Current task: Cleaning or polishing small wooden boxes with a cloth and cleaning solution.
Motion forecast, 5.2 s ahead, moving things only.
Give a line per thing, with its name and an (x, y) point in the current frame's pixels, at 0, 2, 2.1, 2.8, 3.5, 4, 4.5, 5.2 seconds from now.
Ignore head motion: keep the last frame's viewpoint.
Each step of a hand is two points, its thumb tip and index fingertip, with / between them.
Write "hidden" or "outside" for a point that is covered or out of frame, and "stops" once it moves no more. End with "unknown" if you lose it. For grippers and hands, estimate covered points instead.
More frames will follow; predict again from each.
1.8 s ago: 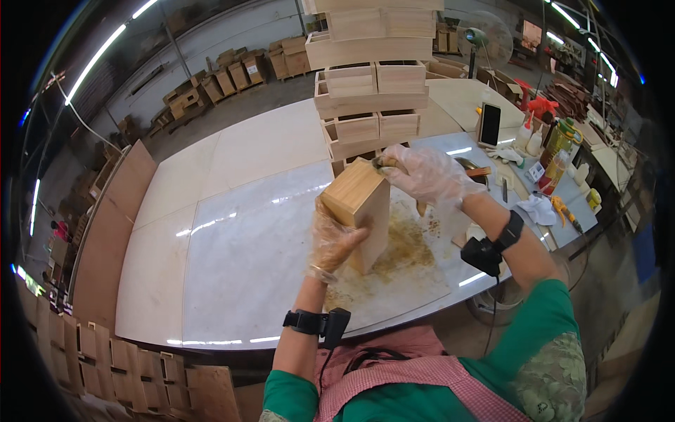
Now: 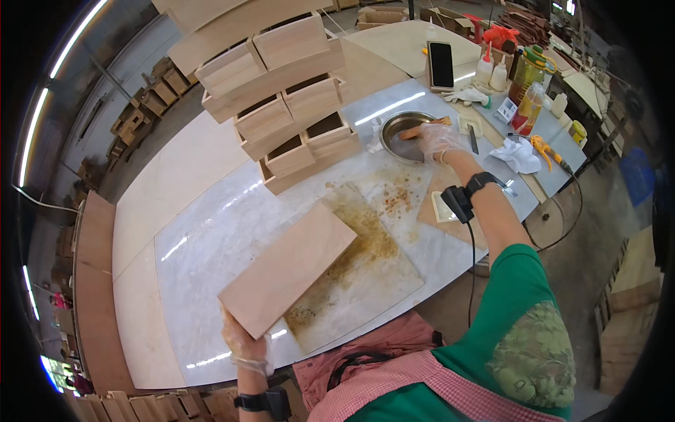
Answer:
long wooden box: (287, 269) (306, 273) (306, 272) (305, 269) (316, 263) (308, 273) (307, 267) hidden
small dark green cloth: (419, 132) (333, 249) (323, 266) (265, 322) (249, 291) (340, 232) (368, 219) hidden
left hand: (235, 305)/(236, 294) (253, 308)/(269, 292) (253, 307)/(270, 293) (267, 314)/(275, 298) (259, 299)/(280, 289) (253, 305)/(273, 291) (256, 312)/(263, 294) unknown
right hand: (419, 142)/(416, 136) (336, 254)/(332, 243) (336, 263)/(331, 252) (280, 331)/(268, 325) (265, 309)/(257, 299) (341, 253)/(339, 242) (369, 225)/(364, 210) (358, 230)/(355, 220)

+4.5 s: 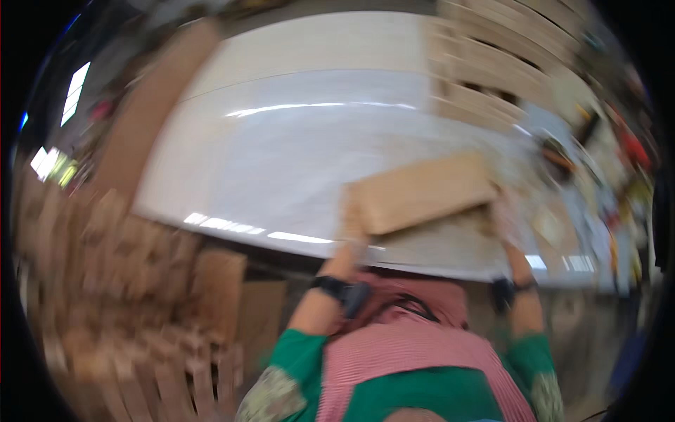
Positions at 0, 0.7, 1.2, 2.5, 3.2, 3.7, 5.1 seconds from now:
small dark green cloth: (493, 195) hidden hidden (486, 216) (488, 217) (493, 215) (555, 167)
left hand: (347, 199)/(359, 189) (57, 275)/(36, 266) unknown
right hand: (491, 200)/(493, 186) (478, 197)/(479, 188) (471, 200)/(471, 193) (484, 225)/(489, 219) (484, 227)/(488, 221) (490, 223)/(495, 215) (555, 171)/(560, 168)

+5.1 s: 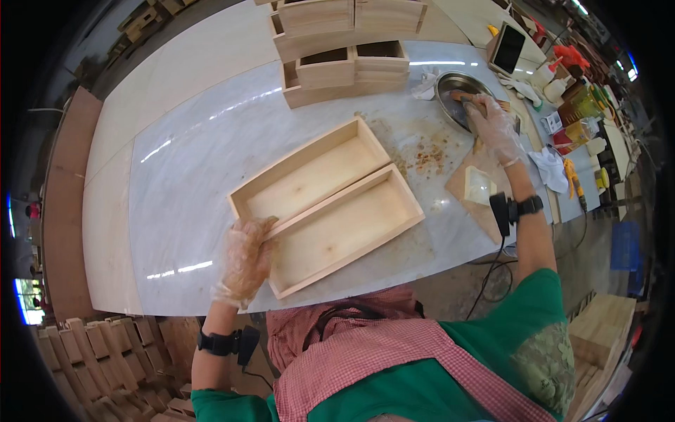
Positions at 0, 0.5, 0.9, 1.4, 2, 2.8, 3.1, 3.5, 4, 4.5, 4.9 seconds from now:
small dark green cloth: (467, 102) (286, 211) (297, 196) (377, 170) (377, 166) (311, 136) (289, 150) (229, 186) (232, 185) (248, 253) (249, 254)
long wooden box: (346, 230) (348, 229) (351, 227) (333, 240) (342, 238) (345, 234) (331, 237) (339, 232) (305, 248) (330, 235) (331, 232)
long wooden box: (311, 172) (309, 175) (312, 173) (304, 179) (304, 180) (297, 185) (301, 183) (308, 179) (298, 180) stops
left hand: (272, 241)/(273, 221) (280, 236)/(277, 220) (283, 232)/(282, 219) (273, 225)/(273, 209) (296, 214)/(298, 208) (305, 218)/(309, 209) (304, 217)/(305, 210) (313, 224)/(313, 212) (297, 293)/(251, 248) (300, 283)/(266, 252) (297, 282)/(266, 250)
right hand: (468, 108)/(475, 101) (294, 227)/(291, 221) (326, 191)/(330, 190) (386, 181)/(387, 167) (383, 176)/(383, 160) (312, 143)/(312, 134) (287, 160)/(288, 151) (235, 201)/(236, 188) (238, 192)/(237, 183) (257, 262)/(252, 252) (257, 262)/(251, 249)

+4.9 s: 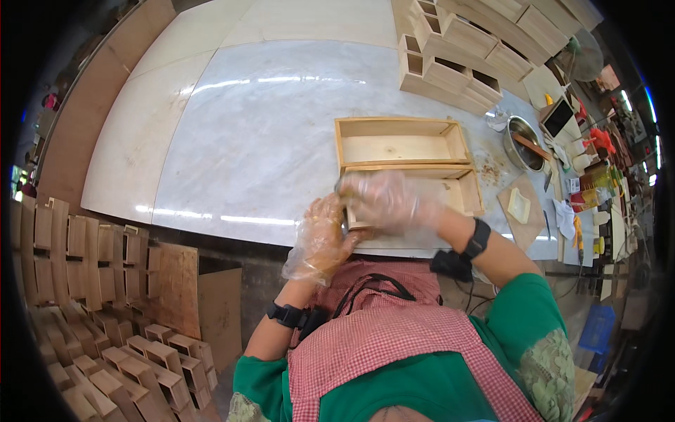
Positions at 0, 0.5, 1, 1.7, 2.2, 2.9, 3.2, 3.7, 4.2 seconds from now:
small dark green cloth: (342, 186) (355, 216) (461, 206) (380, 152) (442, 171) (460, 112) (466, 89) (506, 173) (511, 175)
long wooden box: (411, 196) (415, 193) (413, 195) (425, 197) (408, 196) (408, 196) (415, 193) (414, 186) (431, 196)
left hand: (359, 235)/(343, 194) (354, 230)/(337, 182) (364, 229)/(349, 178) (364, 194)/(350, 151) (350, 191)/(357, 157) (355, 178)/(351, 170) (357, 177)/(351, 171) (348, 234)/(356, 197) (386, 250)/(380, 213)
right hand: (348, 196)/(346, 182) (348, 244)/(346, 233) (450, 221)/(451, 212) (395, 180)/(388, 165) (451, 178)/(449, 173) (421, 145)/(421, 140) (460, 104)/(467, 97) (506, 174)/(511, 171) (517, 182)/(516, 178)

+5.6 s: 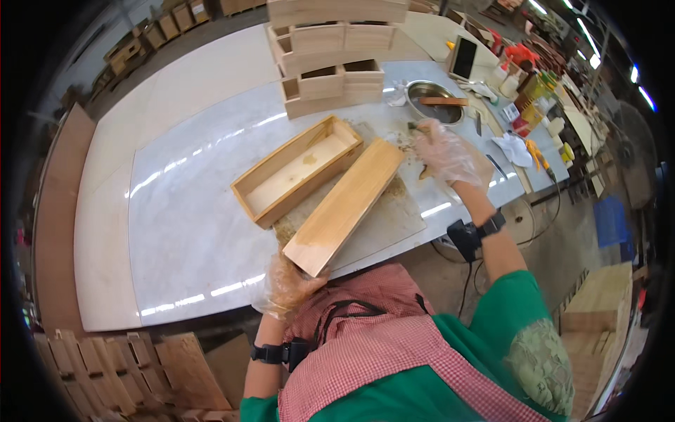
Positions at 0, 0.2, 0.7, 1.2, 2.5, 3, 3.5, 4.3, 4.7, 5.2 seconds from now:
small dark green cloth: (415, 129) (327, 208) (294, 245) (383, 160) (365, 114) (304, 158) (315, 103) (358, 128) (351, 67) (404, 129)
long wooden box: (344, 207) (351, 199) (352, 197) (348, 205) (298, 205) (341, 160) (354, 150) (359, 147) (341, 149) (334, 152)
left hand: (328, 267)/(307, 236) (330, 263)/(306, 231) (331, 264)/(305, 235) (329, 262)/(305, 235) (305, 261)/(258, 200) (357, 190)/(324, 136) (377, 180)/(342, 124) (366, 178)/(331, 130) (352, 170)/(315, 126) (342, 188)/(307, 139)
right hand: (412, 137)/(413, 130) (329, 216)/(322, 208) (311, 267)/(299, 257) (388, 169)/(388, 166) (378, 124)/(372, 112) (326, 181)/(320, 158) (320, 110)/(314, 96) (377, 153)/(371, 132) (347, 72)/(353, 63) (411, 143)/(411, 128)

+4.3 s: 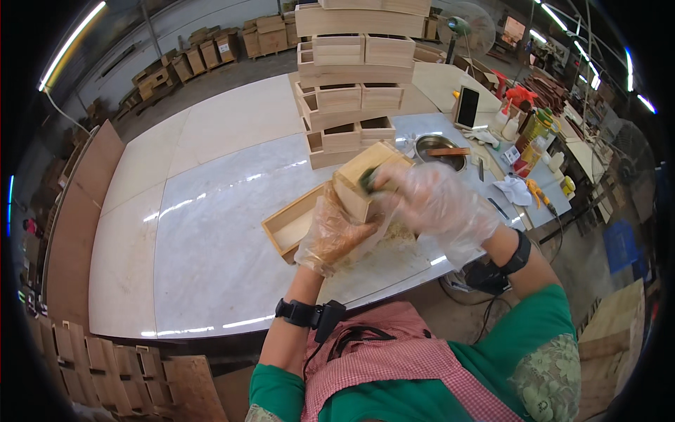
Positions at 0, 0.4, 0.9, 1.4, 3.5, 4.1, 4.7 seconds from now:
small dark green cloth: (369, 179) (364, 128) (407, 179) (389, 196) (325, 239) (366, 218) (303, 267)
long wooden box: (371, 195) (358, 197) (356, 199) (358, 243) stops
left hand: (376, 220)/(348, 180) (365, 214)/(335, 177) (357, 231)/(328, 187) (355, 259)/(342, 227) (335, 285)/(312, 257) stops
right hand: (384, 199)/(379, 183) (361, 133)/(366, 124) (412, 190)/(413, 178) (395, 207)/(397, 193) (332, 255)/(326, 248) (361, 237)/(358, 228) (323, 278)/(316, 268)

